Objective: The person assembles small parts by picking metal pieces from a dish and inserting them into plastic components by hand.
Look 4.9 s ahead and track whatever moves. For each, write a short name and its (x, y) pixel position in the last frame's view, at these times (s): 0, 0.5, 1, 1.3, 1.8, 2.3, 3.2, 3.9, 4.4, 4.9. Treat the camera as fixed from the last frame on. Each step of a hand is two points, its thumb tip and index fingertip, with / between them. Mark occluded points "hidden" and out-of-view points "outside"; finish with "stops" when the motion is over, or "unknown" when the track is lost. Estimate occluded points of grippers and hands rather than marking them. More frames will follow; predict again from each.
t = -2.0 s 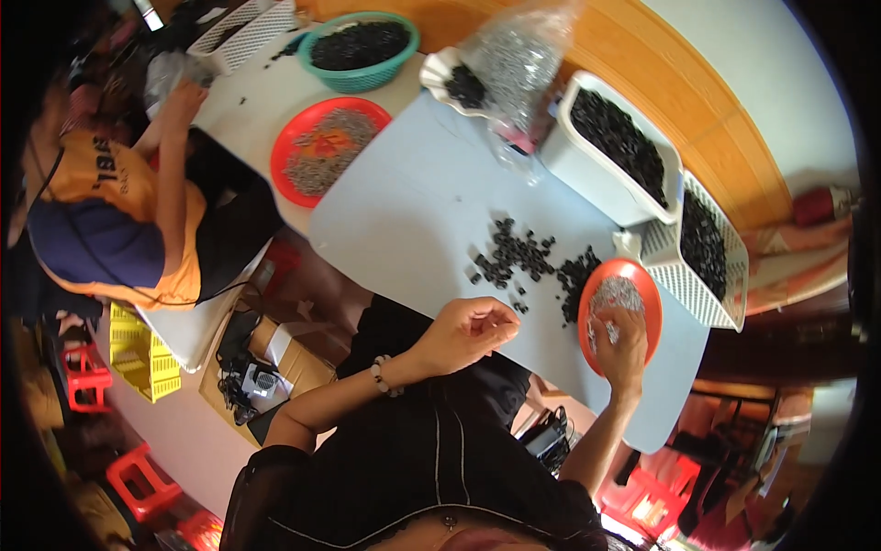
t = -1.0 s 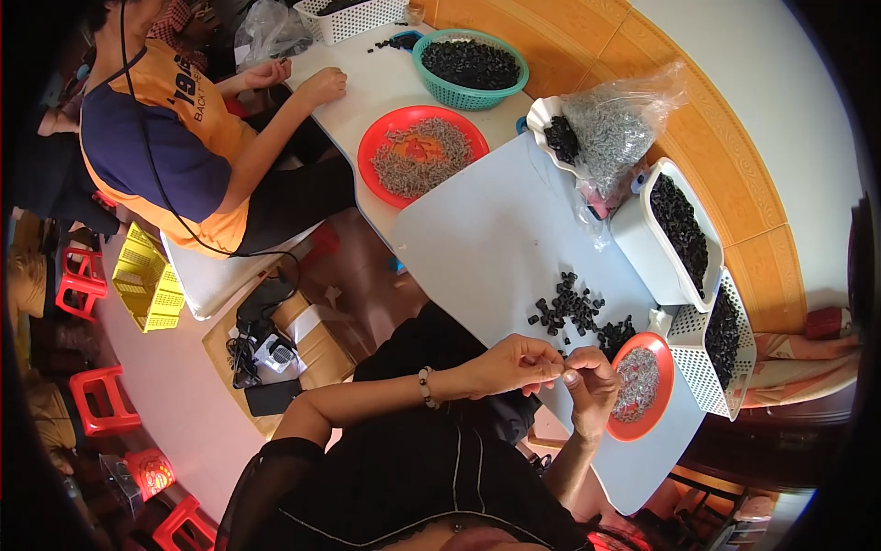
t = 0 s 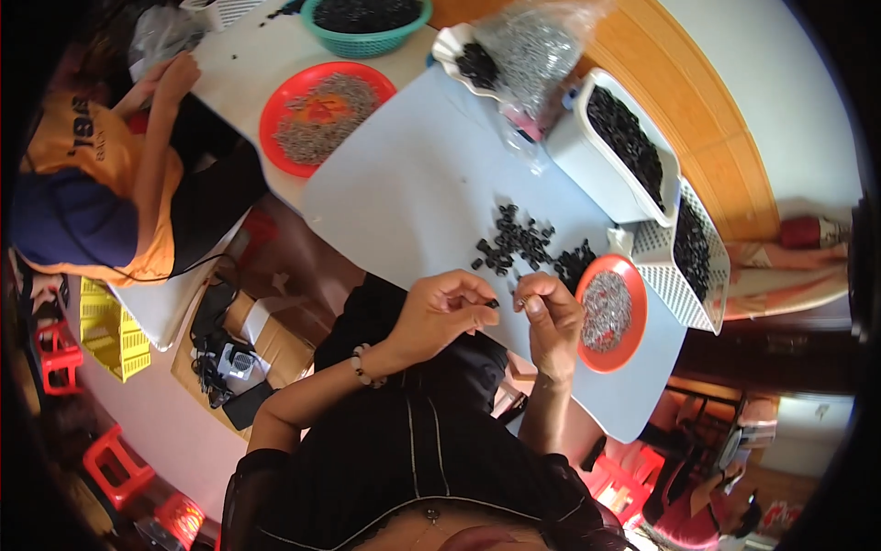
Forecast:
black plastic housing: (491, 303) (489, 305) (480, 305) (480, 312) (477, 310) (487, 310) (487, 318) (480, 317) (483, 316) (489, 314)
small metal spring: (515, 293) (495, 303) (491, 306) (493, 312) (484, 312) hidden hidden hidden hidden hidden
left hand: (495, 314)/(494, 296) (483, 304)/(487, 301) (479, 311)/(480, 298) (479, 318)/(480, 307) (476, 317)/(475, 306) (483, 312)/(487, 309) (482, 324)/(491, 319) (479, 321)/(485, 314) (481, 322)/(488, 314) (487, 320)/(491, 314)
right hand: (524, 300)/(522, 294) (495, 305)/(502, 297) (499, 307)/(502, 302) (504, 312)/(509, 306) (497, 312)/(499, 309) (483, 319)/(496, 304) (532, 300)/(533, 295) (524, 308)/(534, 297) (541, 297)/(541, 287) (533, 298)/(535, 294)

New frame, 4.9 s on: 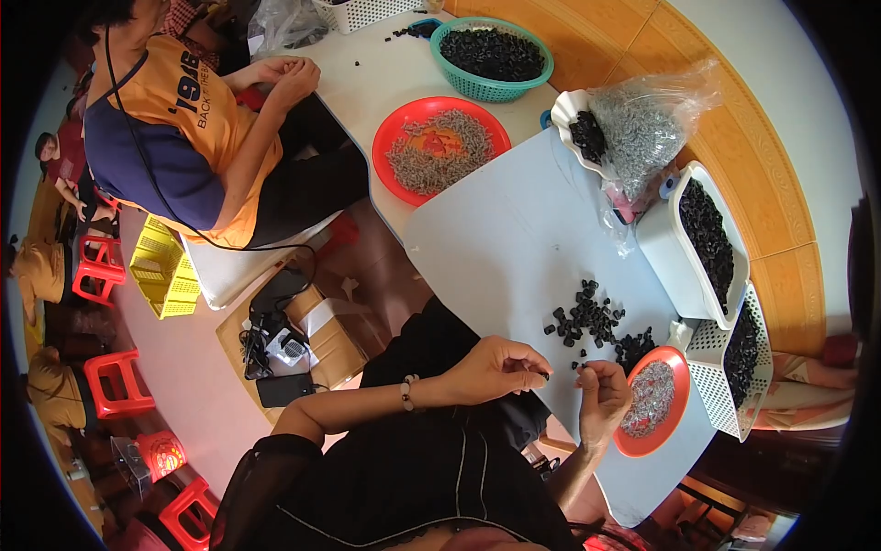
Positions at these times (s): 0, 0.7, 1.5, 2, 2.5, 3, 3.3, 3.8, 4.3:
black plastic housing: (545, 376) (546, 377) (543, 380) (547, 387) (547, 399) (540, 403) (542, 393) stops
black plastic plunger: (580, 369) (568, 380) (549, 381) (557, 391) (550, 400) (550, 399) (550, 399) (550, 398) (560, 396)
left hand: (542, 381)/(547, 376) (542, 381)/(550, 370) (538, 382)/(545, 373) (542, 392)/(545, 380) (541, 398)/(548, 390) (529, 396)/(547, 395) (533, 389)/(545, 386) (539, 394)/(542, 387) (538, 396)/(543, 388)
right hand: (588, 370)/(590, 366) (574, 376)/(573, 371) (554, 381)/(554, 376) (566, 390)/(560, 387) (554, 396)/(551, 399) (543, 402)/(545, 405) (546, 390)/(547, 392) (549, 404)/(556, 391) (561, 400)/(564, 392)

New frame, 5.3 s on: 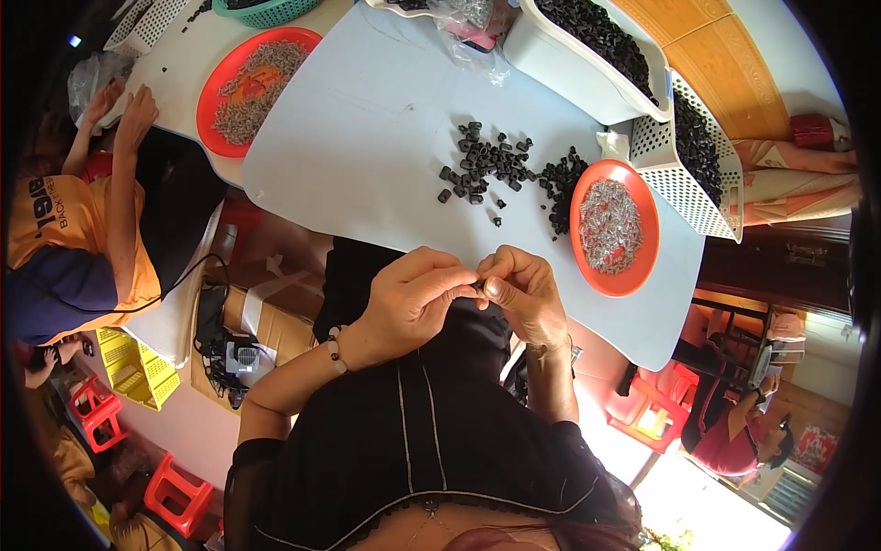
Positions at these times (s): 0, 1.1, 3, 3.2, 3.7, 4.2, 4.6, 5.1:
black plastic housing: (475, 285) (456, 243) (470, 294) (463, 287) (468, 273) (481, 277) (487, 283) (490, 300)
black plastic plunger: (482, 284) (525, 220) (518, 217) stops
black plastic plunger: hidden hidden hidden hidden (477, 273) (506, 273) (499, 283) (496, 300)
left hand: (461, 282)/(473, 273) (456, 253)/(454, 241) (464, 291)/(466, 285) (459, 286)/(460, 279) (465, 278)/(462, 269) (478, 283)/(477, 271) (481, 287)/(479, 276) (491, 303)/(487, 291)
right hand: (486, 281)/(489, 286) (521, 229)/(528, 226) (473, 300)/(482, 295) (468, 291)/(474, 288) (477, 278)/(479, 264) (502, 279)/(509, 265) (503, 285)/(502, 280) (491, 302)/(496, 299)

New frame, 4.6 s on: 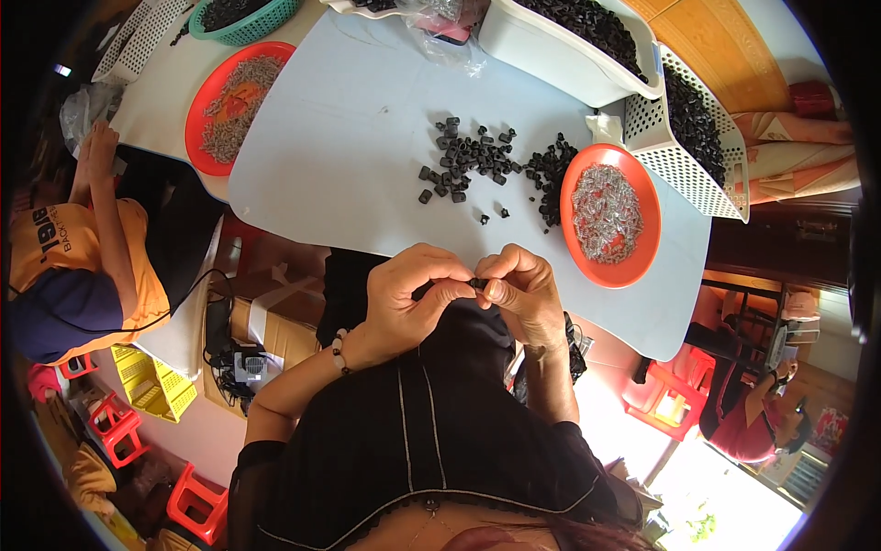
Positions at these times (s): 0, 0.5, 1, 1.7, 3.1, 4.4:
black plastic housing: (474, 284) (475, 301) (475, 286) (477, 287) hidden (441, 242)
black plastic plunger: (483, 284) (481, 301) (488, 287) (484, 289) (483, 188) (483, 188)
left hand: (468, 288)/(464, 277) (476, 304)/(470, 292) (467, 290)/(467, 280) (472, 292)/(467, 281) (434, 247)/(433, 242) (439, 247)/(441, 236)
right hand: (490, 285)/(490, 279) (478, 303)/(484, 299) (496, 287)/(490, 279) (489, 292)/(494, 291) (502, 203)/(505, 189) (516, 177)/(508, 169)

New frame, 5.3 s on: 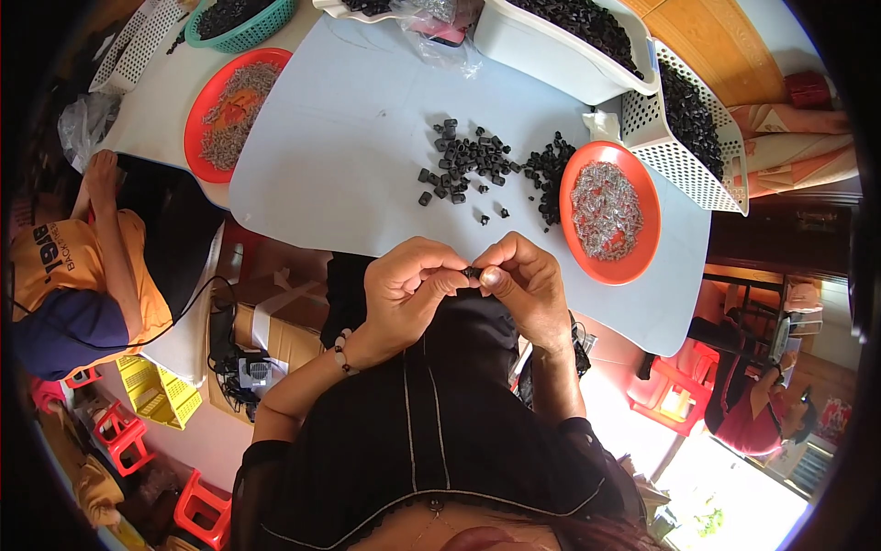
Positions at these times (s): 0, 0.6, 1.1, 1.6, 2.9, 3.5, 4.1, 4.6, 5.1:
black plastic housing: (468, 273) (467, 280) (465, 274) (464, 268) (448, 265) hidden hidden hidden hidden
black plastic plunger: (476, 273) (472, 280) (471, 274) (470, 268) (456, 263) hidden hidden hidden hidden
left hand: (460, 278)/(462, 265) (458, 278)/(464, 271) (456, 279)/(458, 272) (458, 270)/(455, 257) (450, 277)/(448, 258) (471, 270)/(471, 255) (459, 261)/(458, 256) (453, 261)/(453, 256) (436, 229)/(431, 202)
right hand: (480, 270)/(482, 267) (475, 280)/(477, 279) (463, 279)/(467, 282) (488, 262)/(452, 260) (495, 261)/(448, 257) (594, 200)/(594, 191) (573, 170)/(572, 162) (464, 128)/(458, 111) (475, 155)/(467, 141)

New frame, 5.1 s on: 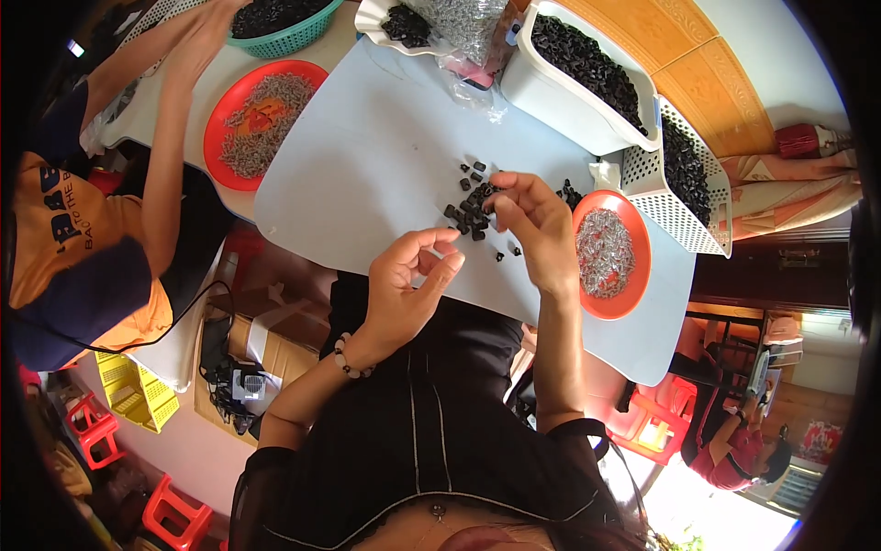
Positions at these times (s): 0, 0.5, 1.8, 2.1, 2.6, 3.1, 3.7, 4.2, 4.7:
black plastic plunger: (518, 251) (518, 251) (518, 251) (518, 251) (518, 251) (518, 251) (518, 251) (517, 251) (516, 293)
black plastic housing: (491, 197) (454, 257) (487, 283) (488, 282) (495, 280) (522, 297) (497, 300) (483, 288) (488, 296)
small metal spring: hidden hidden hidden hidden (612, 251) (551, 294) (502, 300) (487, 288) (491, 296)
left hand: (459, 262)/(455, 237) (457, 267)/(457, 245) (488, 293)/(489, 277) (492, 293)/(492, 278) (498, 290)/(499, 274) (519, 305)/(520, 290) (497, 303)/(501, 296) (480, 295)/(484, 283) (485, 302)/(487, 290)
right hand: (500, 198)/(493, 184) (480, 259)/(479, 244) (603, 272)/(611, 261) (609, 264)/(613, 259) (616, 256)/(618, 255) (561, 293)/(559, 292) (513, 303)/(520, 299) (522, 257)/(529, 247) (519, 289)/(521, 284)

